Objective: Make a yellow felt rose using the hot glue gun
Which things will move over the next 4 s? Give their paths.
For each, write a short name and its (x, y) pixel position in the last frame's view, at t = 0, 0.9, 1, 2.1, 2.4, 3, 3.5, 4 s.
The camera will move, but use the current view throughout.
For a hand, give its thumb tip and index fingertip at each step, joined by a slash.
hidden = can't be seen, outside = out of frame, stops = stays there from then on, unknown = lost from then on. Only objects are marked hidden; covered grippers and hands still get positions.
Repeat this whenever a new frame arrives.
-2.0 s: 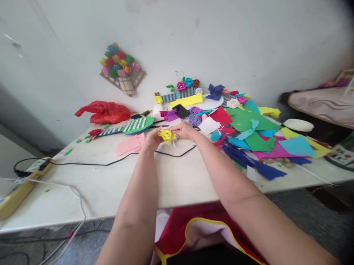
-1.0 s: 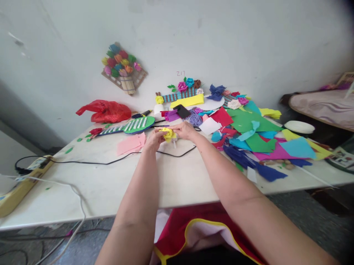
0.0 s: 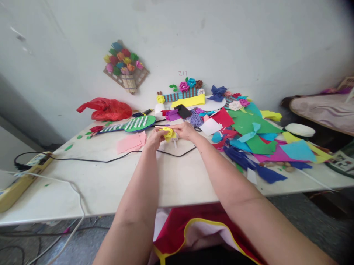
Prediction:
yellow felt rose: (169, 133) (168, 133) (168, 133) (163, 131) (163, 131) (163, 130) (160, 129) (159, 129)
thin pale stick: (169, 127) (168, 126) (168, 126) (182, 128) (189, 121) (188, 123) hidden hidden
left hand: (169, 132)/(167, 129) (167, 132)/(165, 128) (167, 132)/(165, 128) (162, 130)/(160, 127) stops
right hand: (174, 130)/(167, 127) (174, 130)/(171, 125) (173, 130)/(171, 127) (182, 131)/(180, 132) (195, 125)/(193, 125) (194, 127)/(191, 125) (184, 138)/(181, 133) unknown

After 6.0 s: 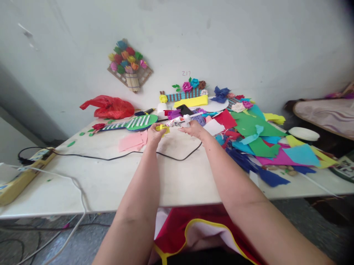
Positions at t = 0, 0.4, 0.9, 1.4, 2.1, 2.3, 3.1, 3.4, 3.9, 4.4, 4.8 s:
yellow felt rose: (163, 129) (163, 128) (162, 128) (162, 128) (161, 127) (161, 126) (165, 128) (167, 129) (170, 132) stops
white hot glue gun: (181, 121) (181, 121) hidden hidden (188, 117) (184, 124) (176, 134) (173, 140) stops
left hand: (166, 129)/(163, 126) (166, 129)/(163, 126) (165, 130)/(163, 126) (165, 129)/(163, 126) (162, 126)/(157, 124) (160, 126)/(156, 124) (165, 128)/(162, 124) (167, 129)/(164, 125) (171, 131)/(167, 127) stops

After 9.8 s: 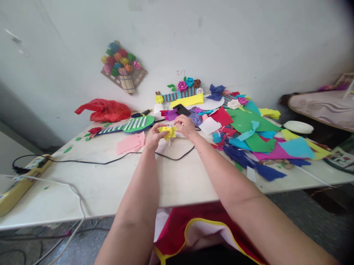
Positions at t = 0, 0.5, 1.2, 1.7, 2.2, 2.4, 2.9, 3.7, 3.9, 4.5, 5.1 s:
yellow felt rose: (169, 132) (163, 127) (163, 126) (169, 128) (170, 129) (171, 131) stops
left hand: (169, 133)/(165, 127) (159, 128)/(155, 124) (160, 127)/(156, 125) (167, 128)/(161, 126) (162, 122)/(161, 125) (165, 124)/(163, 126) (169, 132)/(165, 125) (168, 133)/(166, 126) (168, 132)/(167, 126) (170, 133)/(168, 127) (166, 129)/(166, 126)
right hand: (176, 124)/(173, 126) (175, 125)/(174, 126) (167, 127)/(166, 127) (170, 129)/(169, 126) (173, 128)/(170, 124) (173, 129)/(170, 125) (173, 126)/(170, 123) (174, 131)/(169, 121) (174, 131)/(169, 121) (175, 128)/(170, 123) (174, 126)/(175, 129)

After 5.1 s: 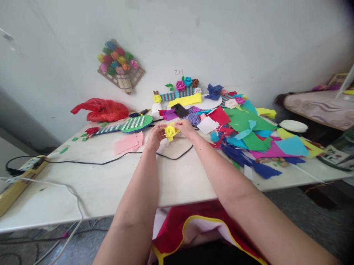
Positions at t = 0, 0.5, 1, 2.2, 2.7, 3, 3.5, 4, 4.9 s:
yellow felt rose: (171, 132) (170, 133) (163, 130) (164, 131) (167, 131) (170, 134) (171, 137) stops
thin pale stick: hidden hidden hidden (187, 123) (175, 118) (174, 124) (170, 128) stops
left hand: (164, 128)/(164, 126) (165, 128)/(164, 129) (158, 126)/(156, 128) (157, 126)/(157, 127) (161, 127)/(160, 128) (166, 128)/(164, 130) (170, 130)/(167, 133) stops
right hand: (172, 126)/(173, 129) (171, 127)/(171, 128) (179, 129)/(175, 128) (193, 127)/(192, 126) (180, 122)/(179, 127) (176, 124)/(176, 128) (172, 128)/(175, 132) (170, 129)/(170, 132) (173, 130)/(169, 131)

